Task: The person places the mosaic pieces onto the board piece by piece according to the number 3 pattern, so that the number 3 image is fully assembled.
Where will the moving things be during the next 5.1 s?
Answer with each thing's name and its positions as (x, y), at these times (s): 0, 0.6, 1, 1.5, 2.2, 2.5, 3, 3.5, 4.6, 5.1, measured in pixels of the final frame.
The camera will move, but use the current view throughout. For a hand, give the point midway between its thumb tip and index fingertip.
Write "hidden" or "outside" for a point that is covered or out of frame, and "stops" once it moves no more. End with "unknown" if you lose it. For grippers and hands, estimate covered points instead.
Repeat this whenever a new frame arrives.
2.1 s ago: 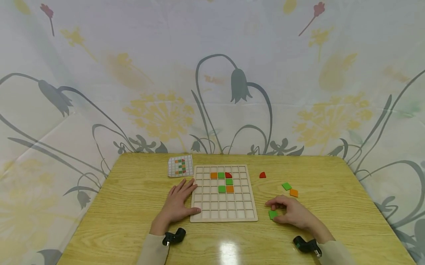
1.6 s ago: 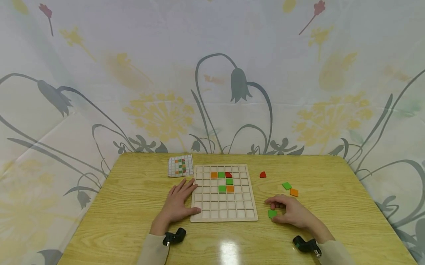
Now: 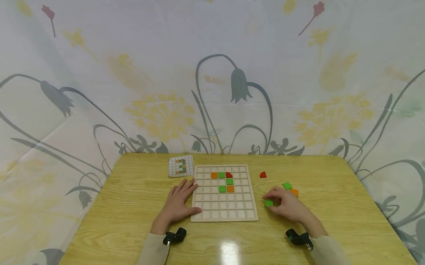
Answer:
green square mosaic tile: (269, 203) (254, 199) (244, 195) (236, 195) (231, 196) stops
right hand: (266, 203) (252, 199) (242, 195) (234, 195) (230, 197) (230, 197) (232, 196) stops

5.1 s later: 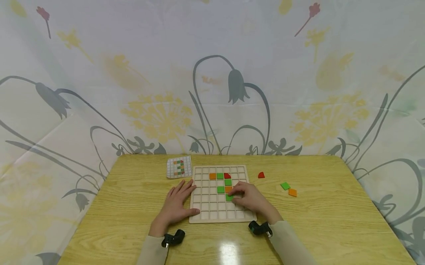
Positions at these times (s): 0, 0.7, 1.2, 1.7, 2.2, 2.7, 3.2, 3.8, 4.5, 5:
red quarter-circle mosaic tile: (261, 175) (261, 175) (261, 175) (261, 175) (261, 176) (261, 178) (260, 178) (262, 178) (261, 179) (255, 182)
right hand: (232, 197) (235, 190) (248, 181) (258, 174) (261, 174) (260, 175) (259, 175) (260, 176) (258, 179) (253, 183)

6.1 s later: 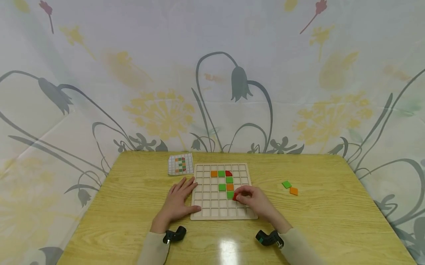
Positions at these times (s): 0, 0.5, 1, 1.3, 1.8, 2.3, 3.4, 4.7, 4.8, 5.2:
right hand: (237, 195) (232, 202) (232, 203) (232, 202) (232, 201) (233, 200) (234, 201) (237, 195) (240, 193) (255, 187)

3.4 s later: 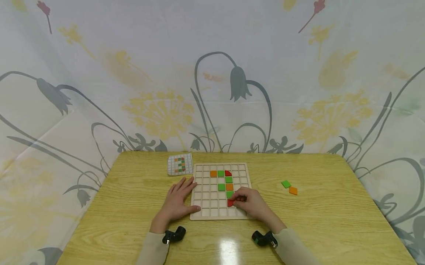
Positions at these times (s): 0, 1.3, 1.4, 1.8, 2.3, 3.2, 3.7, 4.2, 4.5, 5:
right hand: (233, 201) (237, 195) (239, 193) (255, 186) (278, 180) (285, 179) (284, 180) (284, 180) (284, 178) (281, 177)

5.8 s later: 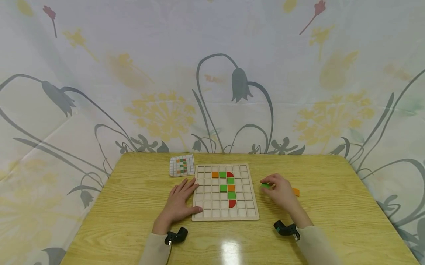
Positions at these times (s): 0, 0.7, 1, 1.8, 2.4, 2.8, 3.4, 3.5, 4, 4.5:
green square mosaic tile: (266, 185) (243, 196) (235, 199) (225, 204) stops
right hand: (262, 185) (240, 196) (233, 199) (223, 205) (223, 205) (225, 204) (225, 203) (225, 203) (230, 198) (242, 192)

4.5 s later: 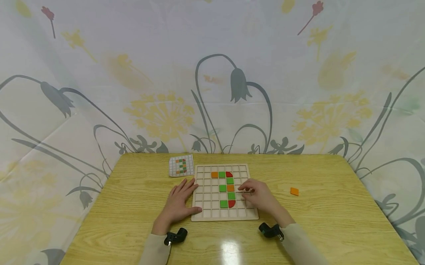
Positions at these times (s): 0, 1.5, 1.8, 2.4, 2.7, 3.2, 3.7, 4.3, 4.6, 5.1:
orange square mosaic tile: (294, 191) hidden (293, 191) (294, 191) (294, 191) (295, 190) (294, 190) (284, 189) (273, 190) (257, 192)
right hand: (241, 192) (291, 184) (292, 187) (293, 190) (293, 190) (292, 190) (291, 189) (281, 188) (271, 190) (255, 191)

